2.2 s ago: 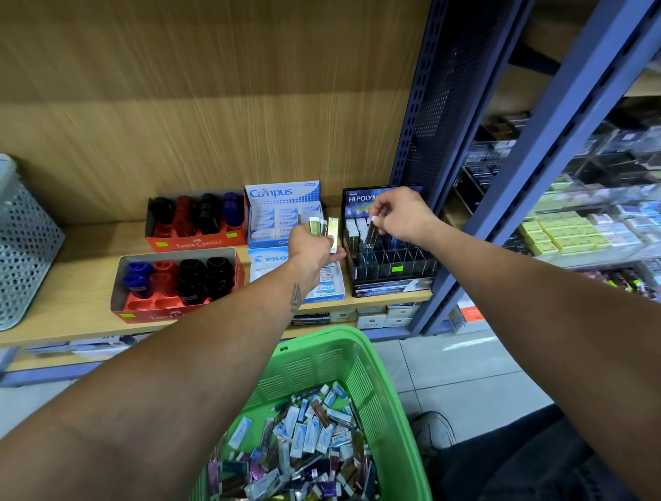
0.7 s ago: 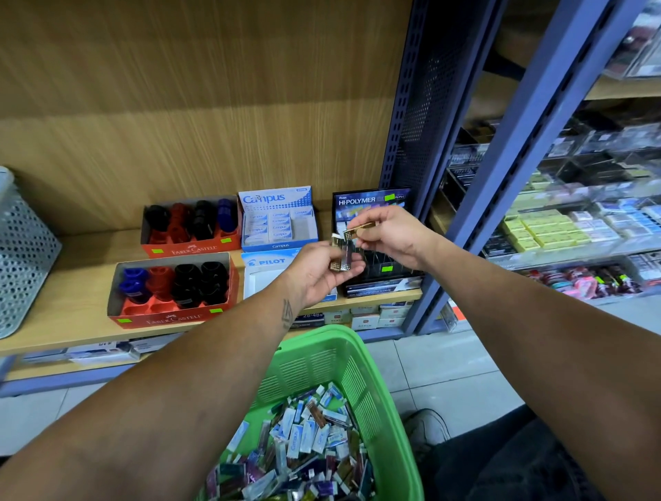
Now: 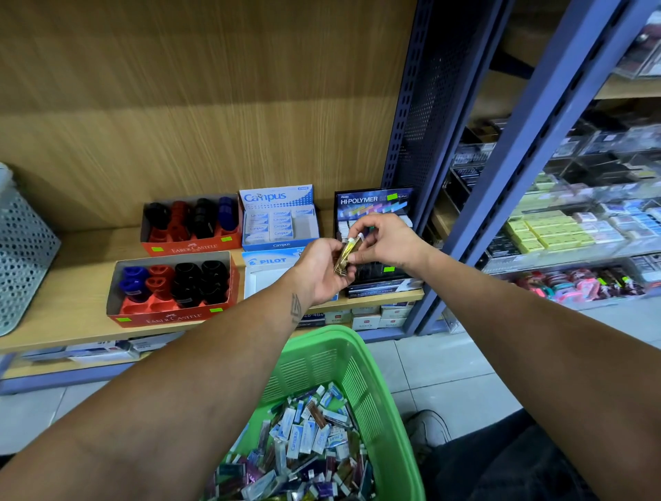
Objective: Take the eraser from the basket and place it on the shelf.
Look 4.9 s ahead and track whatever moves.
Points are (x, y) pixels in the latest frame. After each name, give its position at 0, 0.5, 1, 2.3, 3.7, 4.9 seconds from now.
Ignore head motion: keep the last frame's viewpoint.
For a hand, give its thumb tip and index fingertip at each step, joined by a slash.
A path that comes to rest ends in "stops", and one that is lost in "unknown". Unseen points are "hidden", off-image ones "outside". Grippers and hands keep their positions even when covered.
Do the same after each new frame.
gold lead case with white cap: (347, 254) (354, 259) (350, 233) (357, 239) hidden hidden
gold lead case with white cap: (339, 262) (333, 248) (326, 229) (340, 253) (366, 243) (363, 248)
left hand: (340, 251)/(353, 252) (335, 243)/(337, 256) (330, 227)/(337, 238) (335, 256)/(349, 251) (353, 246)/(353, 236) (351, 259)/(355, 252)
right hand: (354, 263)/(352, 244) (350, 268)/(351, 259) (358, 232)/(356, 223) (363, 234)/(353, 228) (364, 229)/(363, 226) (369, 242)/(365, 233)

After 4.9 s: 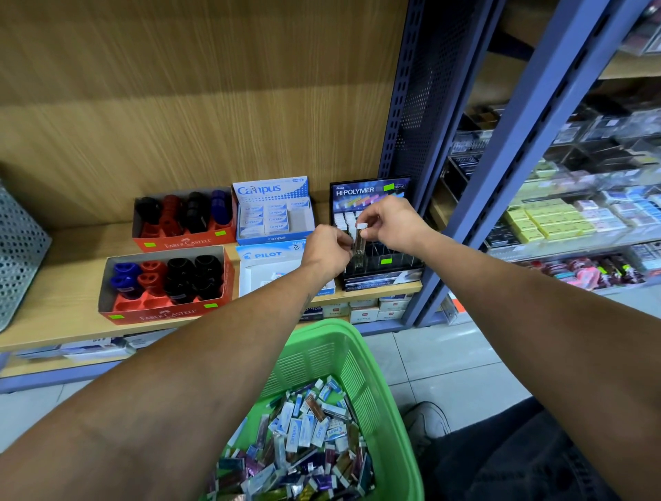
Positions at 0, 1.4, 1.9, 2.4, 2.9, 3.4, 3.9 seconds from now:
gold lead case with white cap: (359, 240) (357, 253) stops
bronze lead case with white cap: hidden hidden hidden hidden hidden (292, 393) (305, 318)
left hand: (347, 251)/(351, 244) (285, 320)/(293, 328) (256, 426)/(259, 418) (270, 417)/(275, 401) (274, 410)/(277, 415) (276, 393)/(283, 400) (301, 321)/(312, 327)
right hand: (365, 234)/(361, 225) (304, 315)/(298, 317) (311, 403)/(316, 393) (310, 409)/(307, 402) (304, 410)/(306, 409) (290, 400)/(289, 393) (317, 313)/(312, 304)

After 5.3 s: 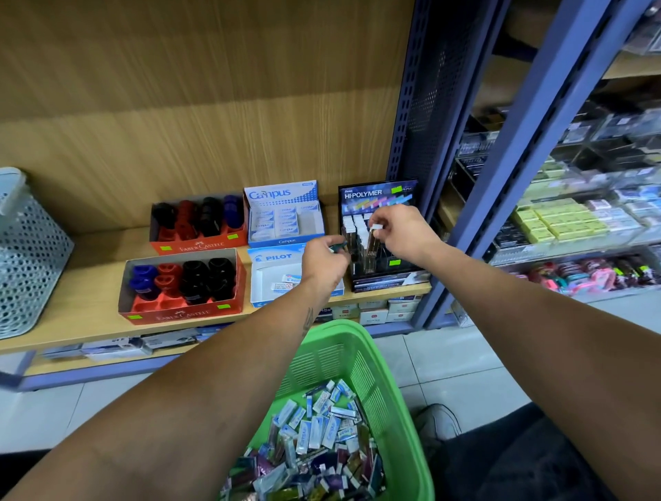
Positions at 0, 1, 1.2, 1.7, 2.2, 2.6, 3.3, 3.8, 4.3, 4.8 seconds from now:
bronze lead case with white cap: (372, 241) (370, 244) (368, 234) (354, 233) (349, 242) (350, 240) (366, 229) (352, 239) hidden hidden
teal lead case: (338, 248) (331, 252) (328, 254) (326, 252) (325, 256) (324, 255) (324, 251) (324, 247) (345, 221) (393, 222)
left hand: (342, 255)/(343, 240) (333, 261)/(336, 247) (332, 262)/(333, 248) (328, 258)/(330, 245) (330, 261)/(329, 249) (329, 260)/(328, 248) (329, 259)/(328, 245) (317, 264)/(326, 242) (340, 228)/(339, 221) (349, 230)/(357, 212)
right hand: (377, 230)/(372, 226) (373, 233)/(367, 232) (373, 219)/(367, 220) (357, 220)/(351, 219) (360, 232)/(349, 230) (356, 233)/(345, 226) (363, 221)/(359, 216) (353, 231)/(347, 226) (352, 209)/(352, 204) (395, 208)/(384, 210)

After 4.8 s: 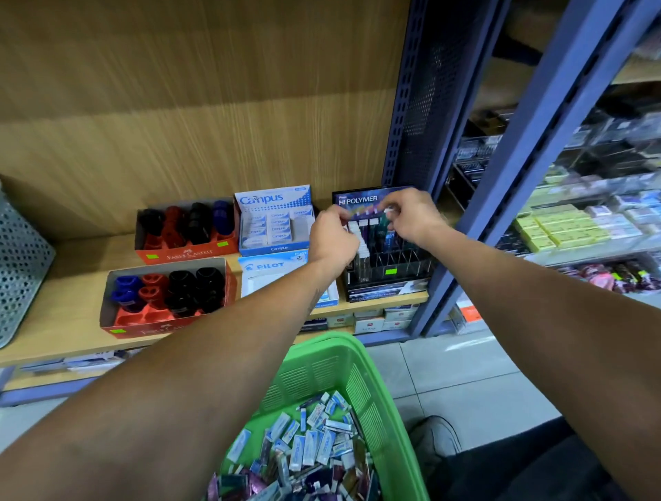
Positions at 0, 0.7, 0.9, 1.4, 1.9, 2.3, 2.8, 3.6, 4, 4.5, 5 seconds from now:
teal lead case: (389, 229) (374, 231) (374, 232) hidden hidden hidden hidden hidden hidden hidden hidden
bunch of blue and pink lead cases: hidden hidden hidden hidden hidden hidden hidden hidden hidden (283, 400) (280, 342)
left hand: (344, 239)/(352, 219) (338, 254)/(346, 240) (338, 256)/(346, 241) (304, 303)/(312, 310) (297, 476)/(299, 462) outside outside/(328, 489) outside/(313, 494) (300, 461)/(301, 465) (298, 439)/(307, 393) (301, 362)/(307, 326)
right hand: (391, 214)/(380, 217) (385, 219)/(372, 217) (383, 222)/(370, 216) (311, 283)/(305, 283) (355, 470)/(338, 459) outside/(335, 484) (374, 479)/(355, 475) (353, 470)/(343, 467) (346, 468)/(329, 451) (285, 417)/(289, 403) (280, 354)/(280, 343)

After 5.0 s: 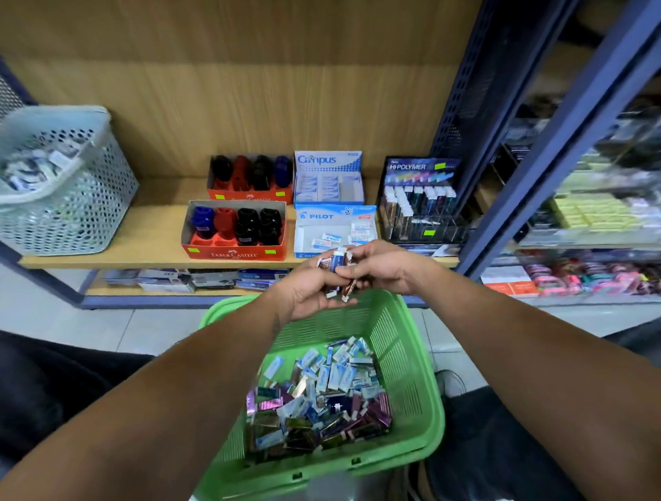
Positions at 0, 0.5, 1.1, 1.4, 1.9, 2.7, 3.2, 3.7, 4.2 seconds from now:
bunch of blue and pink lead cases: (335, 269) (360, 224) (377, 221) (374, 221) (369, 218) (355, 210) (368, 210) (381, 177) (387, 189)
copper-brown lead case with white cap: (350, 284) (381, 233) (399, 225) (399, 225) (397, 221) (376, 210) (389, 209) (447, 172) (439, 196)
left hand: (350, 286)/(358, 261) (379, 240)/(380, 232) (397, 224)/(400, 228) (395, 224)/(396, 228) (386, 222)/(389, 226) (375, 210)/(374, 214) (389, 213)/(389, 215) (398, 189)/(391, 188) (404, 199)/(399, 203)
right hand: (335, 276)/(333, 271) (381, 237)/(378, 226) (402, 232)/(403, 210) (399, 231)/(399, 212) (402, 224)/(399, 207) (379, 214)/(382, 215) (389, 216)/(384, 193) (445, 174)/(444, 159) (444, 197)/(436, 188)

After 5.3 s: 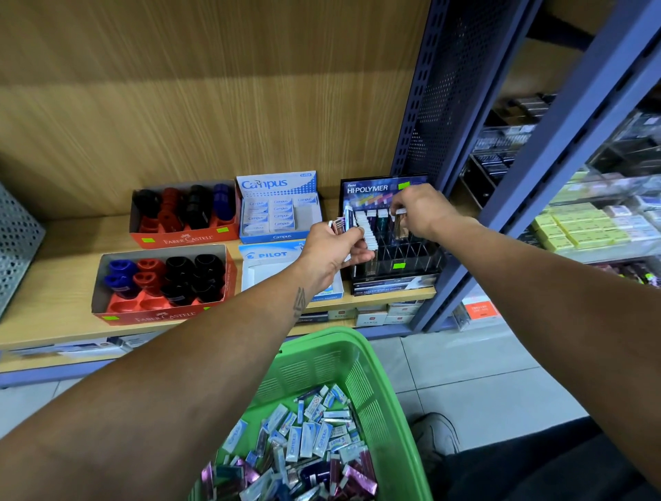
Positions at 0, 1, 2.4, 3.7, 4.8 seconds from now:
bunch of blue and pink lead cases: (343, 222) (349, 230) (367, 234) (361, 236) (366, 234)
copper-brown lead case with white cap: hidden (341, 223) (393, 177) (404, 225) (404, 234)
left hand: (361, 234)/(361, 241) (368, 238)/(373, 234) (377, 230)/(390, 238) (367, 240)/(376, 238) (370, 238)/(377, 236)
right hand: (407, 218)/(397, 210) (415, 221)/(401, 207) (392, 175)/(391, 163) (378, 198)/(376, 208) (421, 217)/(407, 220)

